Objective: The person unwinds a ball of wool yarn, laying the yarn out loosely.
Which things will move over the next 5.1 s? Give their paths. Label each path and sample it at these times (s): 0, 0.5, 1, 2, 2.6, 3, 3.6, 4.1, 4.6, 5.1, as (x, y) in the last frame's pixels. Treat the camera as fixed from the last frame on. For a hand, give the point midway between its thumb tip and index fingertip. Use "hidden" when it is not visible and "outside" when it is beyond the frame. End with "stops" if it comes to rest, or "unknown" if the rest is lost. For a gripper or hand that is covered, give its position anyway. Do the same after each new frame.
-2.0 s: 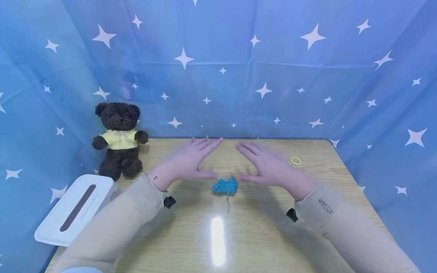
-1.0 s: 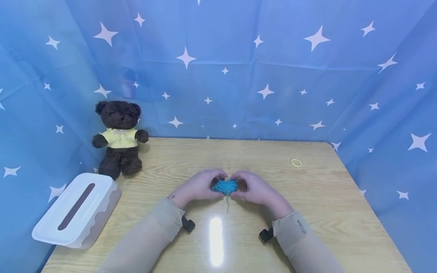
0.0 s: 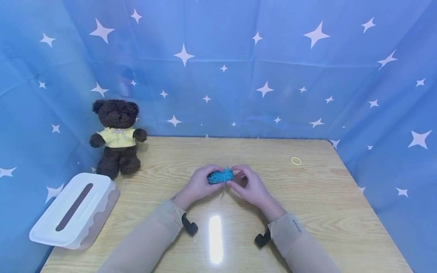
teal ball of wool yarn: (221, 177) (218, 171) (218, 170) (221, 176) (220, 174) (218, 173) (214, 173) stops
right hand: (235, 177) (228, 183) (228, 181) (249, 166) (249, 167) (251, 166) (258, 165) (263, 162) (271, 161) (277, 159)

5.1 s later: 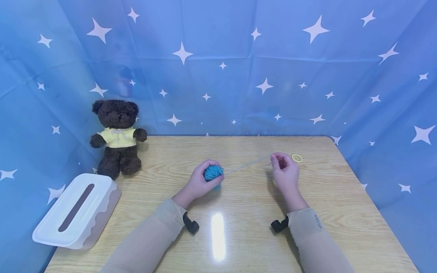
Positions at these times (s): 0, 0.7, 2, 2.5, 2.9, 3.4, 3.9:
left hand: (227, 173) (223, 171) (223, 166) (223, 164) (222, 164) (222, 165) (224, 169)
right hand: (277, 157) (286, 156) (284, 167) (235, 174) (225, 182) (231, 179) (244, 165)

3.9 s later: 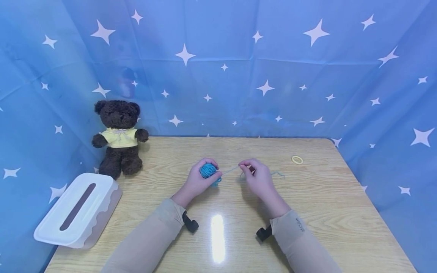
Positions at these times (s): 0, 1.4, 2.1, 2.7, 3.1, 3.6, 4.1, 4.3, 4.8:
teal ball of wool yarn: (209, 171) (201, 166) (204, 166) stops
left hand: (225, 170) (216, 163) (218, 161) (220, 162) (220, 162) (223, 167) stops
right hand: (245, 166) (282, 158) (276, 163) (228, 169) (226, 172) (237, 165) (244, 161) (250, 159) (263, 154)

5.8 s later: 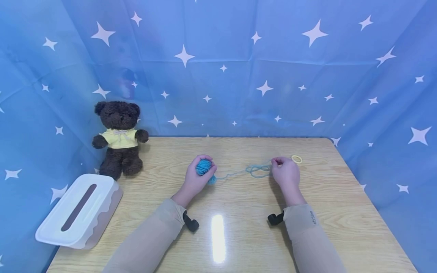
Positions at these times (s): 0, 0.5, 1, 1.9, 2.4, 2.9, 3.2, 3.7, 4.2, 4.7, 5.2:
right hand: (279, 161) (263, 158) (225, 178) (230, 177) (244, 161) (262, 153) (270, 154) (276, 159) (273, 161) (228, 173) (236, 170)

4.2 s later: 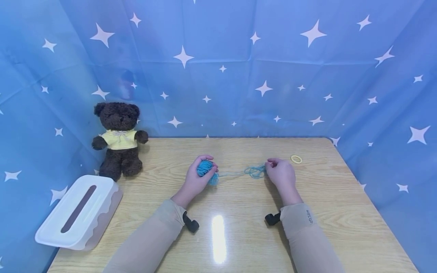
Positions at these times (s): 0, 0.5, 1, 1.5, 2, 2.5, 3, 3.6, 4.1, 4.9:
right hand: (272, 161) (227, 174) (235, 170) (257, 157) (273, 153) (283, 157) (274, 160) (226, 174) (244, 166) (254, 162)

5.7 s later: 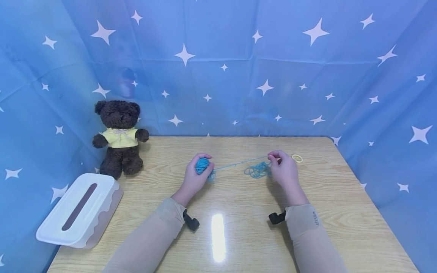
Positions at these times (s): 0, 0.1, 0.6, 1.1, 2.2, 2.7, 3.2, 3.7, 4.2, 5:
right hand: (275, 156) (278, 155) (282, 161) (269, 157) (247, 162) (266, 155) (278, 155) (285, 160) (248, 163) (234, 172)

